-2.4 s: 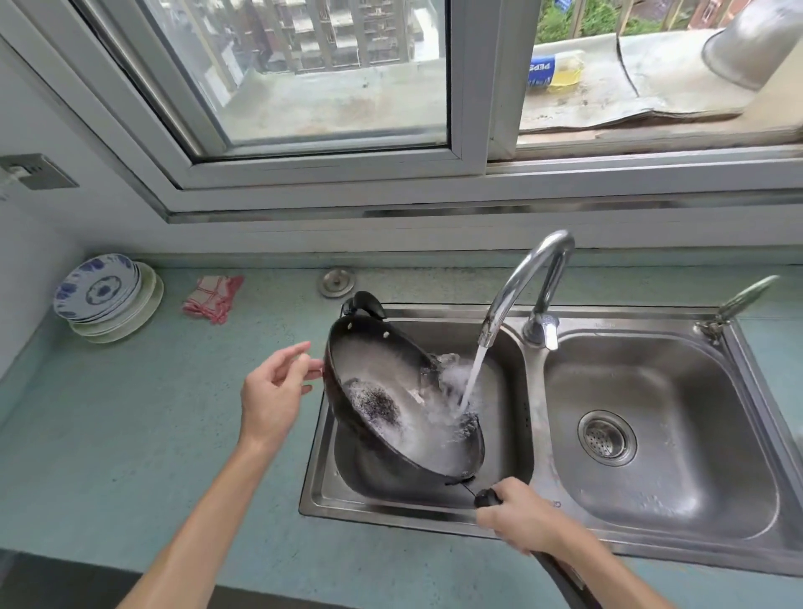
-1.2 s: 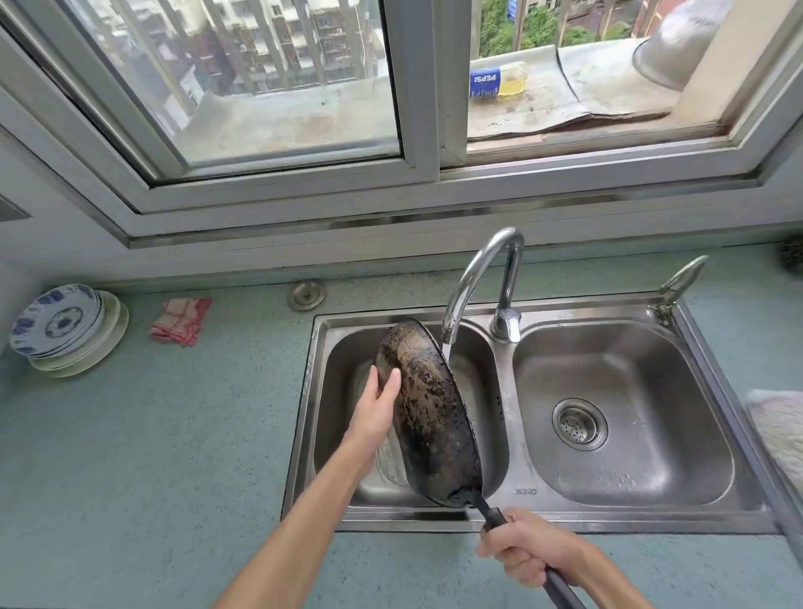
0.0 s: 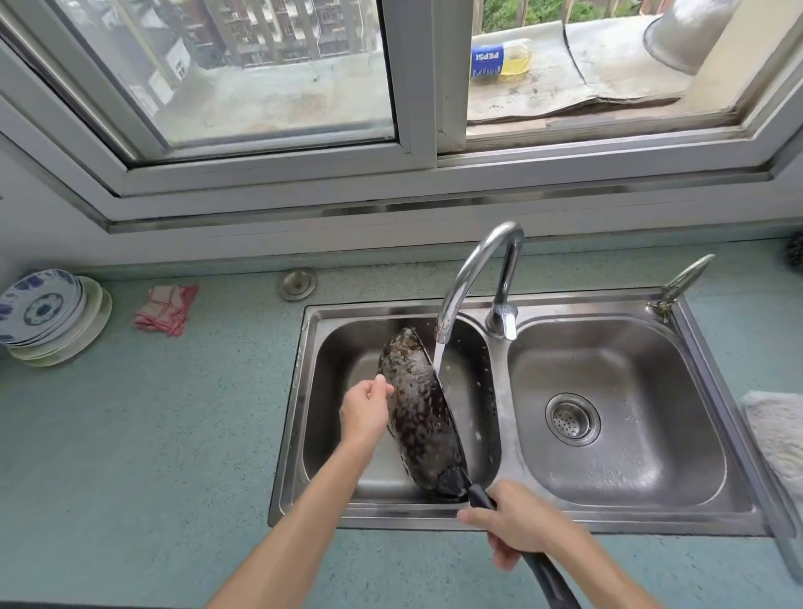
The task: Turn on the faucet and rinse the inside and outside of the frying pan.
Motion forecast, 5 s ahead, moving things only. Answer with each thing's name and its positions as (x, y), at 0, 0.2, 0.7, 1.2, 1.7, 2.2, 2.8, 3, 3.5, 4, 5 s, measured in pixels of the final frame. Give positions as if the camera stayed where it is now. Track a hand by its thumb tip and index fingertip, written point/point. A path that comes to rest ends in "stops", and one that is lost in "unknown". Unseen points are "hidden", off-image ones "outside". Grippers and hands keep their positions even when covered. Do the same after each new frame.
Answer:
black frying pan: (423, 412) (432, 412) (443, 411) (421, 432) (407, 421) (416, 404) (408, 372) (408, 368) (437, 384) (449, 402) (412, 408)
left hand: (379, 376)/(393, 391) (392, 375)/(407, 391) (390, 403)/(393, 407) (326, 427)/(339, 453) (312, 420)/(329, 414) (359, 365)/(352, 355) (340, 368)/(340, 358) (336, 374)/(336, 363) (371, 368)/(358, 353) (442, 381)/(422, 345) (330, 417)/(338, 401)
right hand: (462, 516)/(493, 528) (474, 507)/(498, 522) (486, 472)/(518, 508) (466, 509)/(502, 543) (452, 510)/(489, 540) unknown

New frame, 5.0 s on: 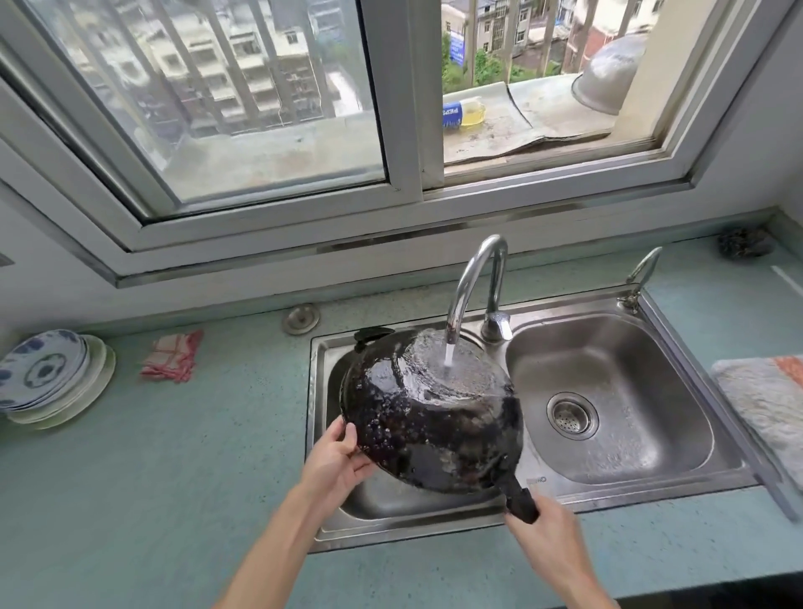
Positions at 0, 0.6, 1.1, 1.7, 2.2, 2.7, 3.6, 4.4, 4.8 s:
black frying pan: (432, 409) (488, 448) (451, 438) (399, 414) (365, 417) (348, 378) (379, 397) (397, 406) (397, 406)
left hand: (357, 428)/(362, 413) (401, 452)/(413, 438) (361, 463)/(376, 461) (311, 456)/(338, 467) (298, 448)/(306, 448) (325, 310)/(323, 318) (382, 519)/(408, 527) (421, 528)/(434, 519) (428, 522)/(434, 521)
right hand: (507, 522)/(521, 533) (538, 599)/(548, 600) (510, 562)/(523, 560) (493, 486)/(505, 481) (471, 481)/(494, 487) (441, 489)/(473, 497) (416, 539)/(430, 555) (469, 451)/(470, 461) (495, 369)/(496, 350)

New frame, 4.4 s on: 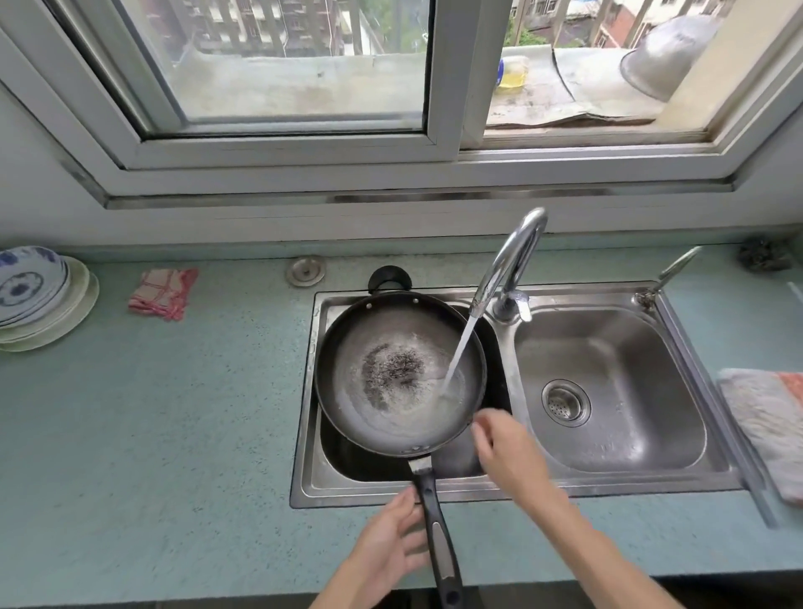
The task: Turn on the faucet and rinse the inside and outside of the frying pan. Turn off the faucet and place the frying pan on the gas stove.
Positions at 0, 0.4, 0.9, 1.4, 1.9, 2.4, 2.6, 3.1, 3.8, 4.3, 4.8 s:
black frying pan: (400, 374) (400, 374) (400, 374) (400, 374) (402, 373) (398, 361) (390, 354) (397, 372) (333, 431) outside outside
left hand: (420, 497)/(432, 489) (425, 491)/(429, 490) (394, 459)/(400, 442) (370, 447)/(372, 435) (358, 438)/(352, 421) (381, 397)/(337, 378) (393, 395)/(340, 372) (428, 403)/(386, 390) (298, 547)/(265, 521) outside outside
right hand: (476, 428)/(476, 437) (512, 349)/(514, 330) (516, 380)/(515, 330) (449, 472)/(459, 471) (426, 531)/(439, 526) (440, 529)/(445, 535) (441, 547)/(449, 536) (458, 595)/(471, 565) outside outside outside

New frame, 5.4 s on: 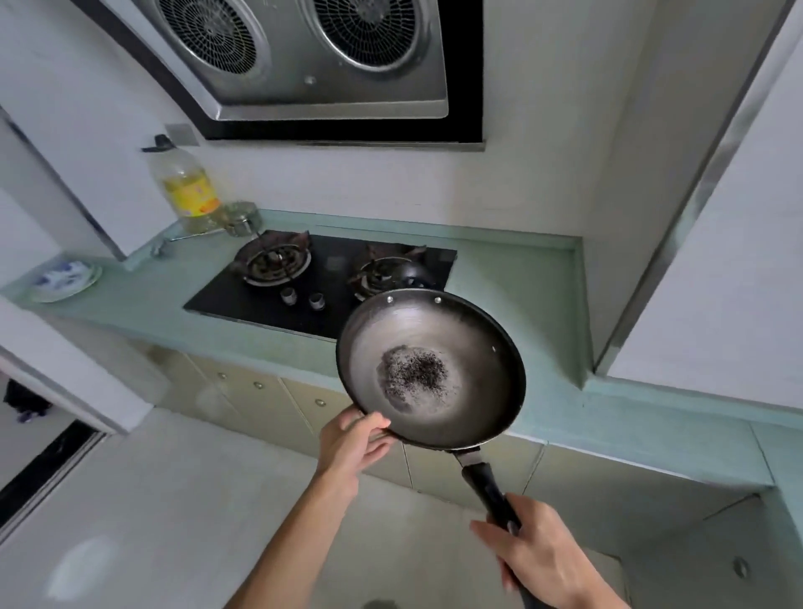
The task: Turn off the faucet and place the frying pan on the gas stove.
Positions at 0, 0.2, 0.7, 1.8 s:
black frying pan: (430, 369) (414, 323) (373, 249) (383, 238)
left hand: (387, 423)/(382, 415) (371, 355)/(365, 360) (341, 285)/(342, 290) (355, 273)/(358, 276)
right hand: (477, 528)/(503, 542) (466, 450)/(482, 455) (410, 325)/(419, 326) (417, 288)/(425, 293)

